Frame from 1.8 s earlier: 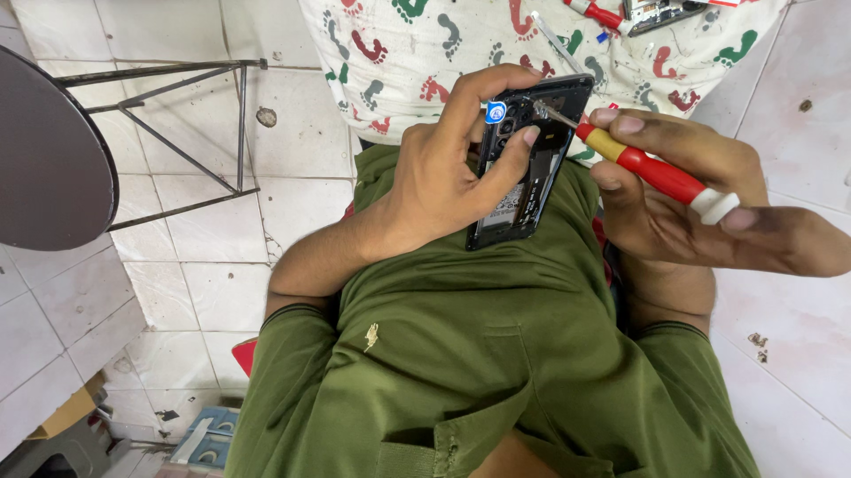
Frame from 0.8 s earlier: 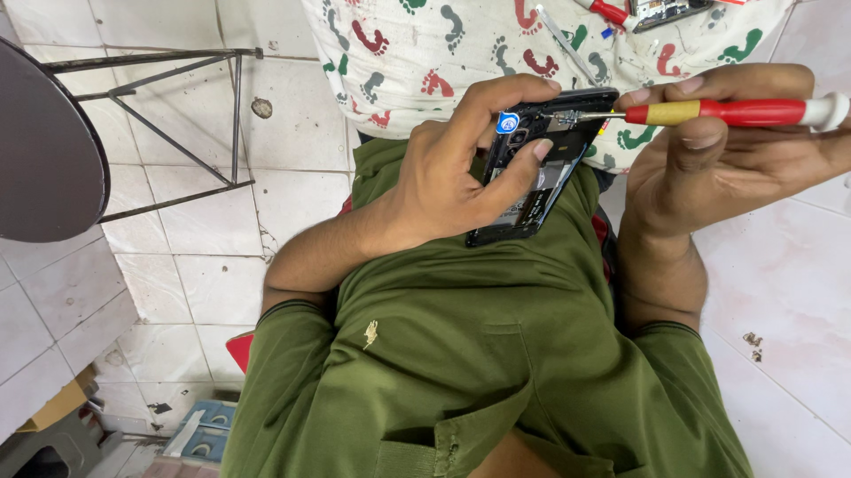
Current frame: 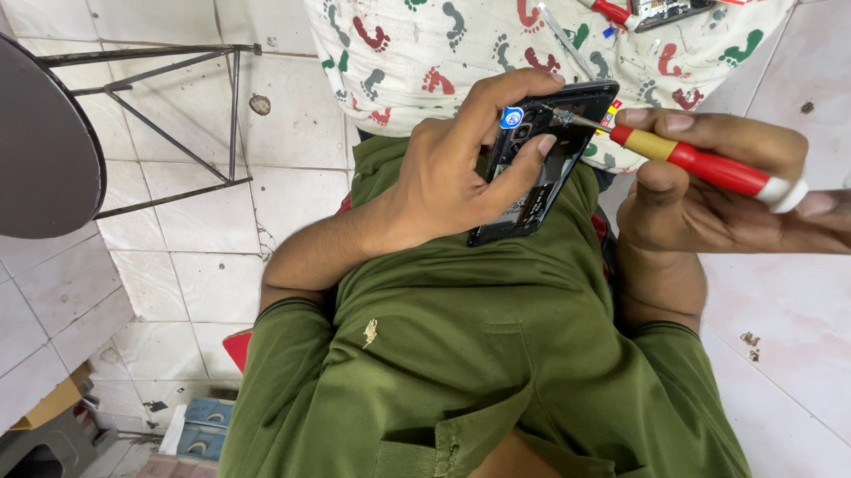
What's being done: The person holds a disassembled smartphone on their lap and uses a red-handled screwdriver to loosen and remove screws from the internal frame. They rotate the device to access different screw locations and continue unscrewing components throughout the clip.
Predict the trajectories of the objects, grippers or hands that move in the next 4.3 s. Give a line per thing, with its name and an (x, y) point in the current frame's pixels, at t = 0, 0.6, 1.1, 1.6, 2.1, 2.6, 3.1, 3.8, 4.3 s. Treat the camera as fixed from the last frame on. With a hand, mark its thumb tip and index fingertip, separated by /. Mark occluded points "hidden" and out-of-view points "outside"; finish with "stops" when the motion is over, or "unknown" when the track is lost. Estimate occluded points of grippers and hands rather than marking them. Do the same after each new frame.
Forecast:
disassembled black smartphone: (540, 163) (544, 166) (541, 166) (538, 168) (545, 166) (553, 172) (559, 168) (574, 129) (569, 144)
red and yellow screwdriver with white cap: (683, 155) (644, 186) (648, 178) (641, 176) (645, 182) (705, 175) (684, 85) (661, 65) (674, 93)
left hand: (542, 143)/(536, 78) (546, 146)/(540, 83) (542, 143)/(543, 79) (535, 146)/(541, 74) (505, 156)/(543, 78) (517, 152)/(547, 76) (514, 143)/(541, 69) (540, 132)/(549, 88) (547, 160)/(569, 116)
right hand: (658, 166)/(781, 153) (604, 173)/(657, 142) (599, 157)/(648, 126) (608, 161)/(669, 114) (588, 170)/(639, 136) (654, 170)/(679, 133) (639, 136)/(642, 105) (597, 132)/(622, 105) (569, 148)/(606, 109)

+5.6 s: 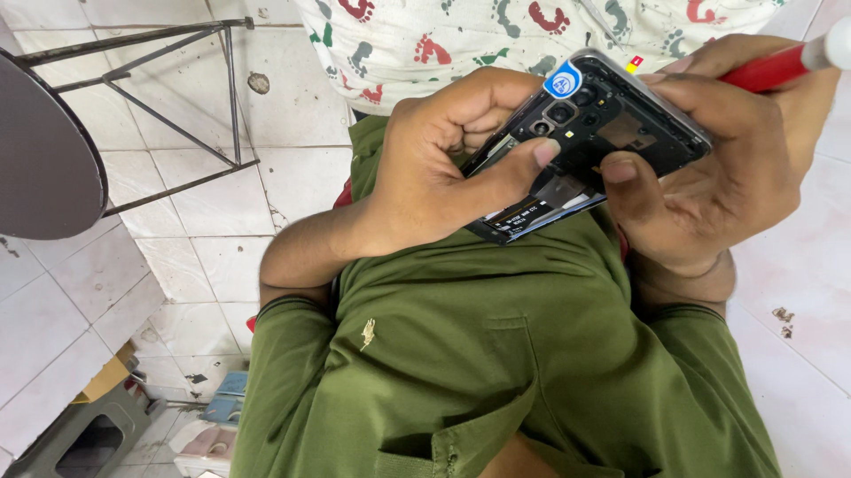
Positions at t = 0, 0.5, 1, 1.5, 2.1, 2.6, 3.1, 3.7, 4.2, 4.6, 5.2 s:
disassembled black smartphone: (578, 149) (585, 184) (585, 173) (584, 163) (573, 174) (565, 177) (558, 166) (558, 175) (561, 195) (559, 208) (553, 189)
red and yellow screwdriver with white cap: (755, 76) (778, 86) (768, 87) (751, 91) (716, 87) (701, 97) (700, 56) (692, 61) (699, 117) (684, 142) (681, 84)
left hand: (540, 149)/(550, 112) (541, 169)/(575, 128) (532, 157)/(556, 118) (548, 181)/(575, 130) (535, 145)/(549, 126) (526, 151)/(527, 147) (523, 110)/(549, 125) (518, 116)/(548, 127) (520, 148)/(548, 149) (520, 175)/(545, 158) (512, 156)/(529, 138)
right hand: (603, 150)/(665, 92) (635, 215)/(686, 103) (619, 174)/(677, 97) (610, 155)/(659, 108) (592, 152)/(638, 102) (580, 156)/(623, 110) (588, 138)/(618, 91) (587, 146)/(612, 88) (575, 208)/(625, 117) (573, 200)/(606, 140) (588, 160)/(616, 98)

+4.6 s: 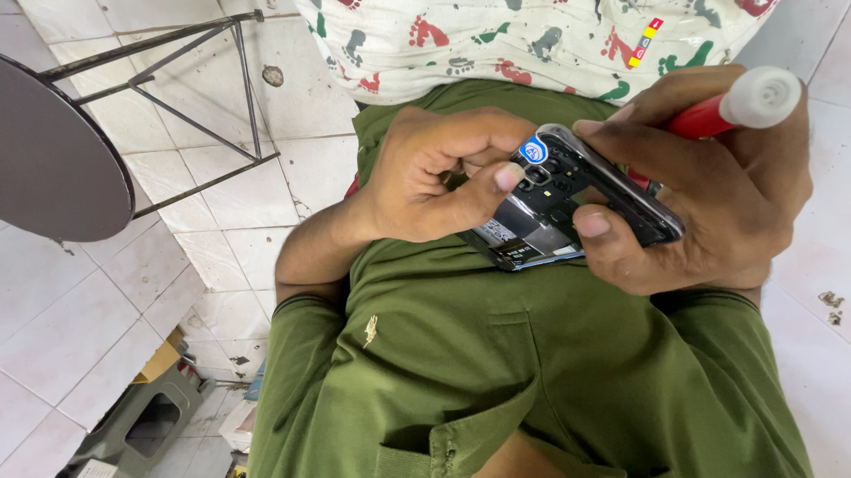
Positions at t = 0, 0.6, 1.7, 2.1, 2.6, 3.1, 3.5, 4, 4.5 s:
disassembled black smartphone: (556, 202) (551, 180) (537, 183) (530, 164) (520, 146) (510, 140) (506, 138) (496, 139) (492, 147)
red and yellow screwdriver with white cap: (694, 123) (690, 56) (789, 94) (776, 160) (733, 130) (729, 109) (717, 143) (706, 127) (632, 134)
left hand: (513, 168)/(540, 148) (507, 146)/(523, 126) (509, 154)/(525, 125) (525, 160)/(533, 60) (549, 166)/(538, 130) (525, 138)/(523, 111) (521, 121)/(527, 107) (523, 120)/(529, 62) (496, 112)/outside
right hand: (571, 192)/(606, 125) (588, 147)/(617, 76) (635, 162)/(682, 95) (700, 160)/(783, 115) (695, 124)/(748, 89) (682, 117)/(746, 79) (675, 128)/(762, 78) (644, 139)/(754, 74) (584, 135)/(683, 90)

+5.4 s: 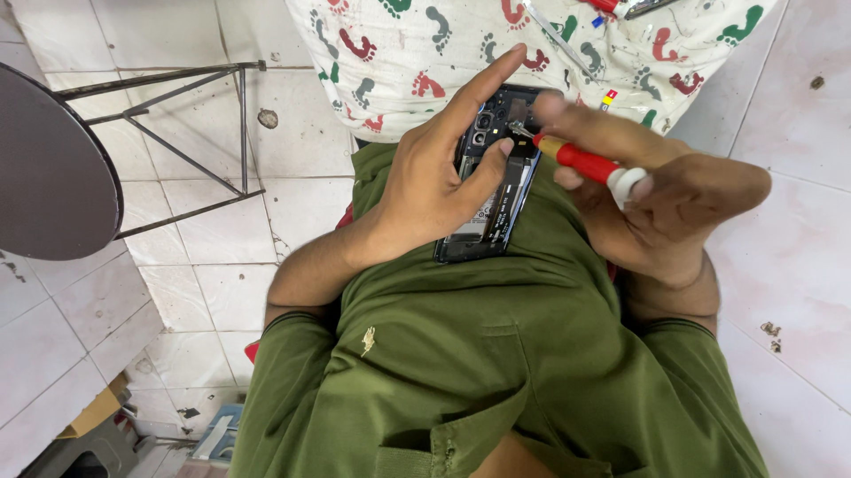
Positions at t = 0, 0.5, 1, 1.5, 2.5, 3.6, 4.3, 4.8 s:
red and yellow screwdriver with white cap: (580, 159) (577, 160) (668, 121) (646, 151) (640, 151) (647, 165) (605, 176) (592, 161)
left hand: (499, 148)/(503, 66) (501, 143)/(507, 61) (521, 150)/(513, 113) (513, 146)/(510, 130) (501, 147)/(501, 138) (493, 135)/(505, 134) (493, 122)/(501, 122) (471, 151)/(512, 85)
right hand: (547, 165)/(577, 128) (544, 159)/(608, 138) (631, 134)/(707, 79) (623, 163)/(742, 107) (618, 168)/(654, 125) (627, 173)/(834, 180) (591, 186)/(597, 154) (566, 155)/(627, 148)

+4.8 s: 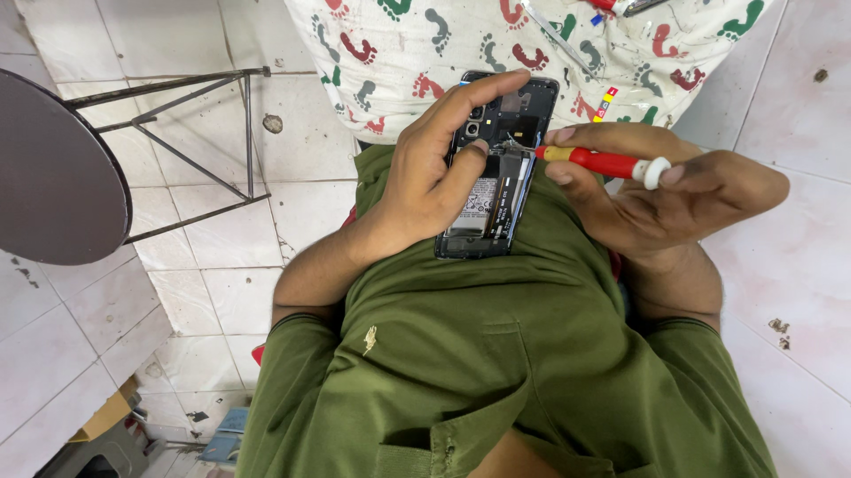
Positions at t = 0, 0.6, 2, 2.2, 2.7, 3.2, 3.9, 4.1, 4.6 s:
red and yellow screwdriver with white cap: (588, 159) (573, 172) (595, 140) (592, 150) (562, 181) (554, 184) (561, 187) (566, 188) (644, 143)
left hand: (469, 151)/(507, 85) (473, 152)/(506, 89) (482, 155)/(509, 97) (484, 154)/(511, 97) (489, 152)/(518, 91) (486, 157)/(515, 94) (490, 157)/(520, 97) (488, 157)/(521, 96) (521, 171)/(518, 135)
right hand: (563, 154)/(622, 147) (546, 180)/(590, 152) (584, 140)/(673, 129) (563, 149)/(652, 132) (532, 177)/(588, 159) (542, 189)/(575, 140) (519, 184)/(562, 154) (529, 189)/(555, 157) (618, 167)/(651, 116)

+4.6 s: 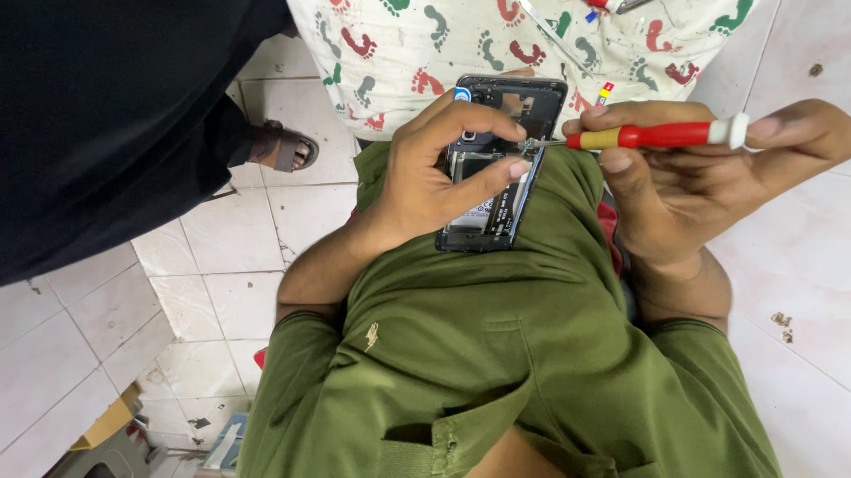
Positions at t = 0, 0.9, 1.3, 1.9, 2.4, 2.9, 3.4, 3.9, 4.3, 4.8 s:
red and yellow screwdriver with white cap: (636, 137) (646, 161) (638, 161) (639, 164) (634, 162) (637, 148) (642, 127) (645, 120) (650, 130) (647, 128)
left hand: (516, 166)/(512, 130) (509, 148)/(509, 137) (513, 146)/(509, 137) (514, 143)/(511, 135) (514, 138)/(507, 132) (512, 136)/(509, 126) (509, 138)/(506, 127) (509, 140)/(506, 129) (516, 136)/(517, 125) (518, 132)/(521, 121)
right hand: (611, 161)/(642, 111) (620, 162)/(810, 160) (621, 165)/(714, 121) (623, 157)/(736, 136) (621, 166)/(724, 156) (597, 147)/(708, 137) (613, 130)/(759, 124) (621, 130)/(763, 115) (621, 129)/(765, 125) (614, 130)/(751, 131)

